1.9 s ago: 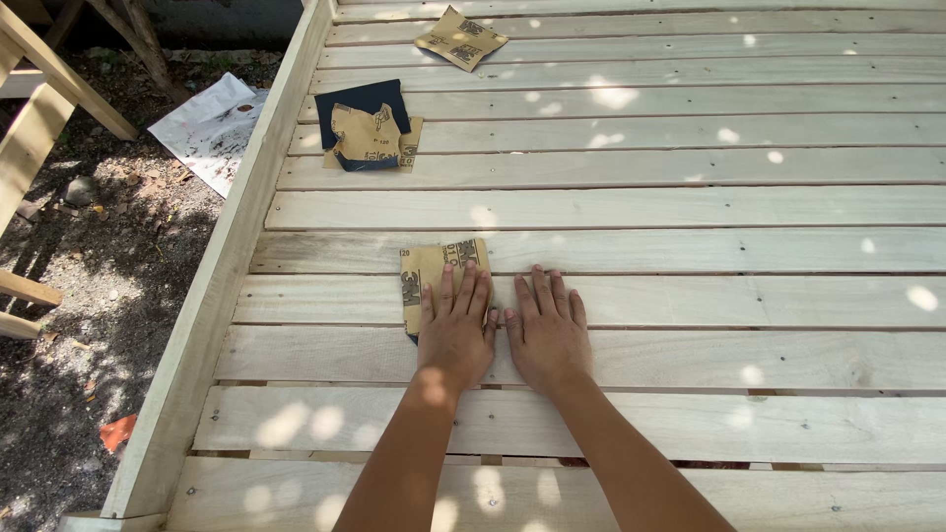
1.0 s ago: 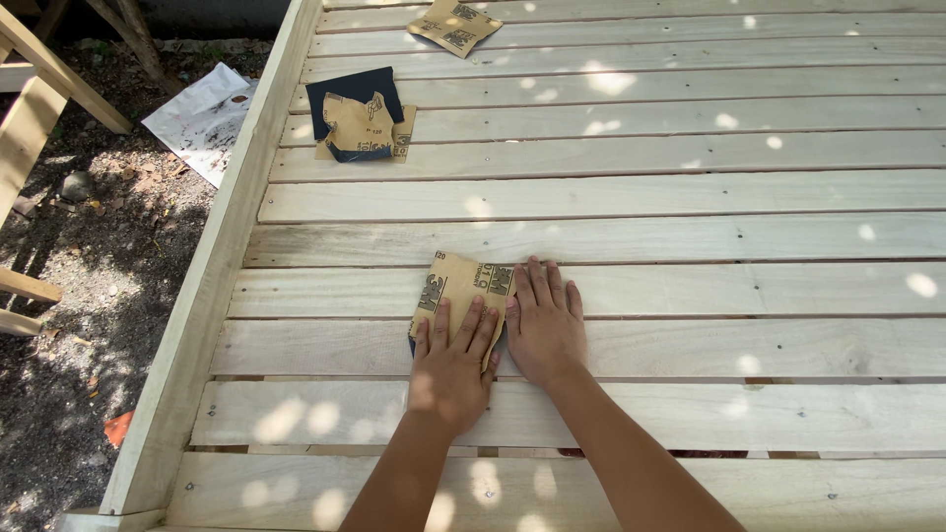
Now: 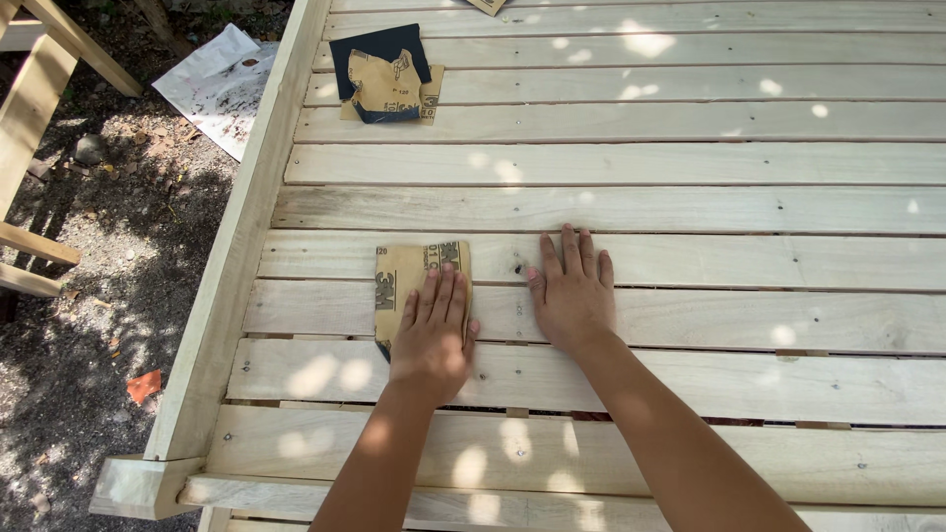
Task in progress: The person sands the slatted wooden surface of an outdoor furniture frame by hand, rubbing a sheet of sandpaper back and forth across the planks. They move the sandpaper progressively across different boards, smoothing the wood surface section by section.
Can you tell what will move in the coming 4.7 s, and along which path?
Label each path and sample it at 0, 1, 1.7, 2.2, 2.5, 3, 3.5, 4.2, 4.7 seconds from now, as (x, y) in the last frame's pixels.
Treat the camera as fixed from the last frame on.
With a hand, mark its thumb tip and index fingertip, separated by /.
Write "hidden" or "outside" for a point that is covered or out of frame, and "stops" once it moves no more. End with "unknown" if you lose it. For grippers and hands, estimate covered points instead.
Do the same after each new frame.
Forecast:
tan sandpaper sheet: (423, 297) (445, 263) (448, 241) (442, 293) (445, 291) (448, 249) (442, 269) (450, 246) (448, 313)
left hand: (475, 319)/(459, 271) (498, 284)/(485, 243) (500, 263)/(493, 225) (499, 314)/(488, 267) (502, 309)/(486, 262) (504, 264)/(491, 226) (498, 283)/(482, 242) (503, 259)/(492, 222) (502, 335)/(491, 285)
right hand: (531, 269)/(548, 232) (508, 280)/(527, 237) (514, 274)/(522, 238) (512, 271)/(523, 235) (509, 269)/(512, 229) (516, 258)/(526, 226) stops

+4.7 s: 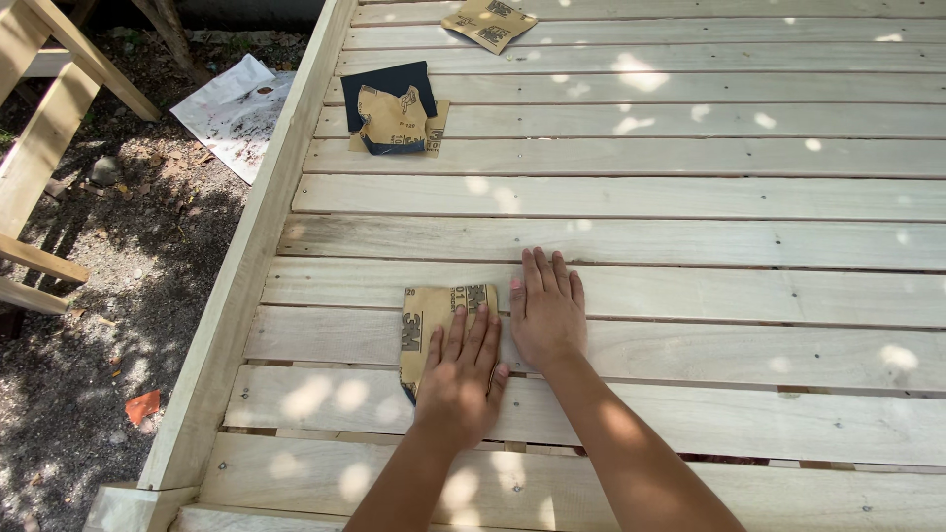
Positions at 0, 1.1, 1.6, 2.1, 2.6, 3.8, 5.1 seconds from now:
tan sandpaper sheet: (449, 341) (465, 339) (463, 262) (459, 292) (434, 366) (416, 365) (441, 329)
left hand: (503, 364)/(493, 313) (521, 366)/(507, 316) (521, 275)/(503, 237) (514, 310)/(498, 270) (489, 395)/(481, 342) (471, 395)/(462, 342) (499, 349)/(483, 300)
right hand: (517, 285)/(531, 251) (536, 287)/(547, 251) (535, 286)/(545, 252) (535, 289)/(547, 255) (543, 291)/(554, 254) (501, 310)/(516, 270) (517, 315)/(525, 275)

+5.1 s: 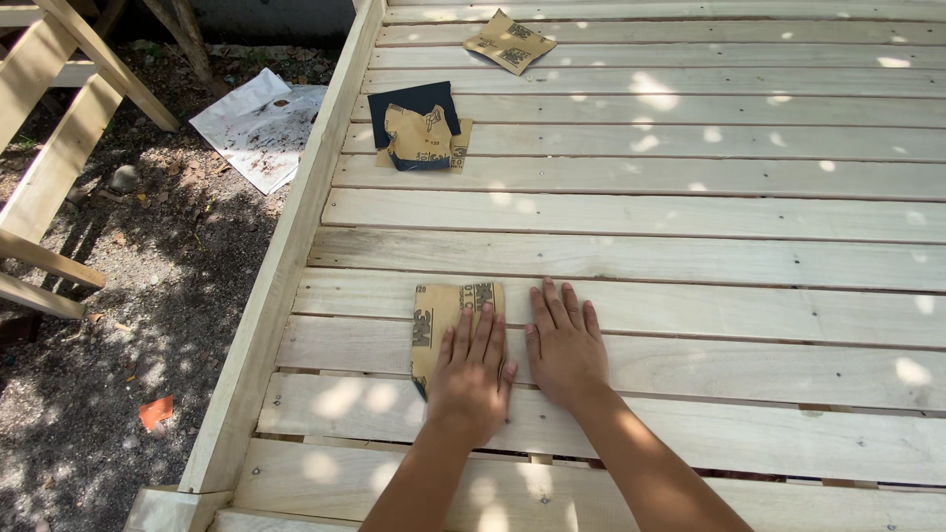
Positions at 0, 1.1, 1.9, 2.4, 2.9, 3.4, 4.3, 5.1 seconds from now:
tan sandpaper sheet: (457, 340) (475, 284) (477, 322) (472, 275) (471, 320) (473, 370) (479, 279) (472, 336)
left hand: (514, 361)/(498, 311) (530, 298)/(514, 261) (530, 343)/(521, 299) (527, 290)/(511, 251) (528, 344)/(512, 297) (526, 397)/(519, 345) (536, 294)/(522, 253) (526, 362)/(519, 313)
right hand: (531, 327)/(538, 287) (543, 315)/(556, 279) (543, 308)/(554, 272) stops

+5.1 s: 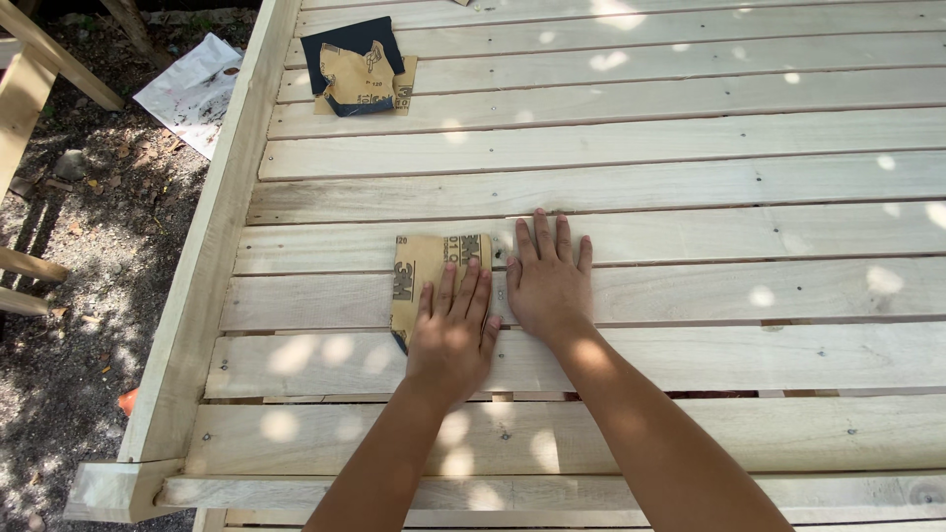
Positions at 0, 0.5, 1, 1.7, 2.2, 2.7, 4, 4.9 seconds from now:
tan sandpaper sheet: (440, 293) (443, 238) (441, 238) (407, 233) (413, 276) (417, 328) (412, 292) (420, 257)
left hand: (497, 314)/(487, 266) (502, 250)/(489, 213) (492, 253)/(482, 215) (460, 240)/(442, 203) (465, 292)/(454, 250) (472, 347)/(456, 301) (464, 314)/(457, 270) (476, 275)/(458, 232)
right hand: (512, 259)/(524, 221) (513, 260)/(524, 222) (513, 265)/(524, 227) (493, 269)/(503, 230) (485, 264)/(502, 224) (484, 259)/(500, 218) stops

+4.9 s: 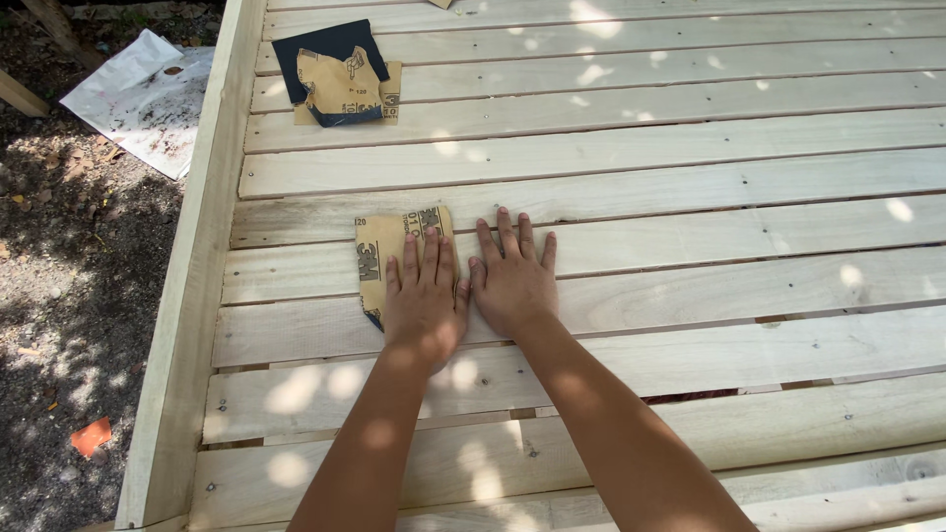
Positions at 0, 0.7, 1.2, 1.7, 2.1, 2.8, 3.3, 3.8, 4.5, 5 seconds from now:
tan sandpaper sheet: (406, 267) (413, 295) (408, 232) (396, 282) (403, 335) (388, 344) (412, 289) (418, 234) (435, 241) (372, 241)
left hand: (466, 282)/(444, 239) (468, 314)/(450, 268) (464, 241)/(448, 201) (456, 298)/(442, 256) (460, 357)/(446, 308) (442, 362)/(423, 312) (465, 308)/(458, 268) (471, 251)/(460, 215) (491, 253)/(473, 216) (430, 249)/(409, 216)
right hand: (474, 262)/(482, 221) (472, 260)/(481, 221) (474, 263)/(481, 225) (471, 269)/(481, 228) (474, 264)/(482, 225) (477, 262)/(487, 223) (473, 260)/(484, 224) (479, 261)/(486, 225) (512, 261)/(521, 224) (497, 259)/(513, 220)

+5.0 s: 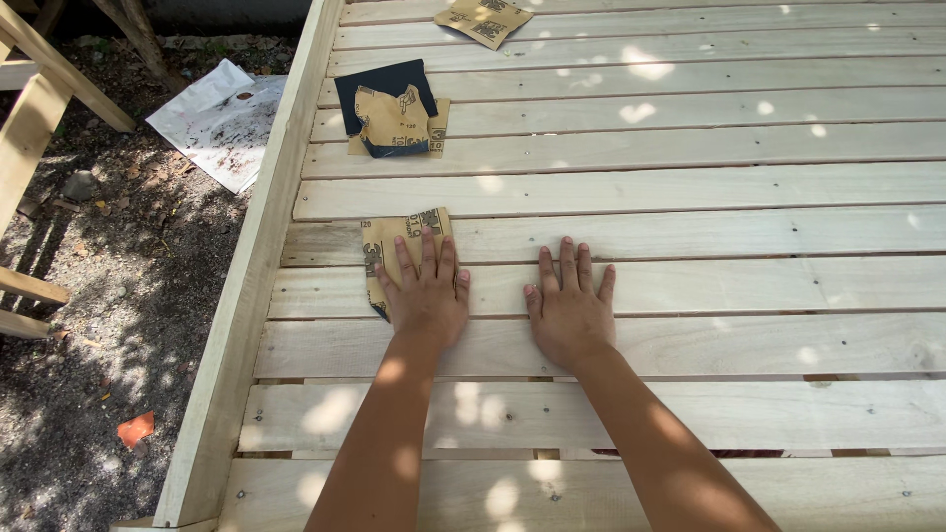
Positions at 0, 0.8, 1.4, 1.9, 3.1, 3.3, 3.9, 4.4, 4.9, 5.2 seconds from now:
tan sandpaper sheet: (409, 263) (406, 278) (404, 265) (406, 297) (408, 381) (413, 278) (408, 318) (398, 378) (400, 306) (397, 326)
left hand: (464, 274)/(446, 241) (462, 293)/(440, 252) (456, 274)/(437, 236) (459, 312)/(435, 274) (466, 400)/(453, 347) (465, 293)/(453, 255) (461, 335)/(448, 294) (456, 403)/(443, 349) (454, 328)/(435, 284) (452, 345)/(443, 304)
right hand: (530, 289)/(548, 251) (471, 298)/(488, 254) stops

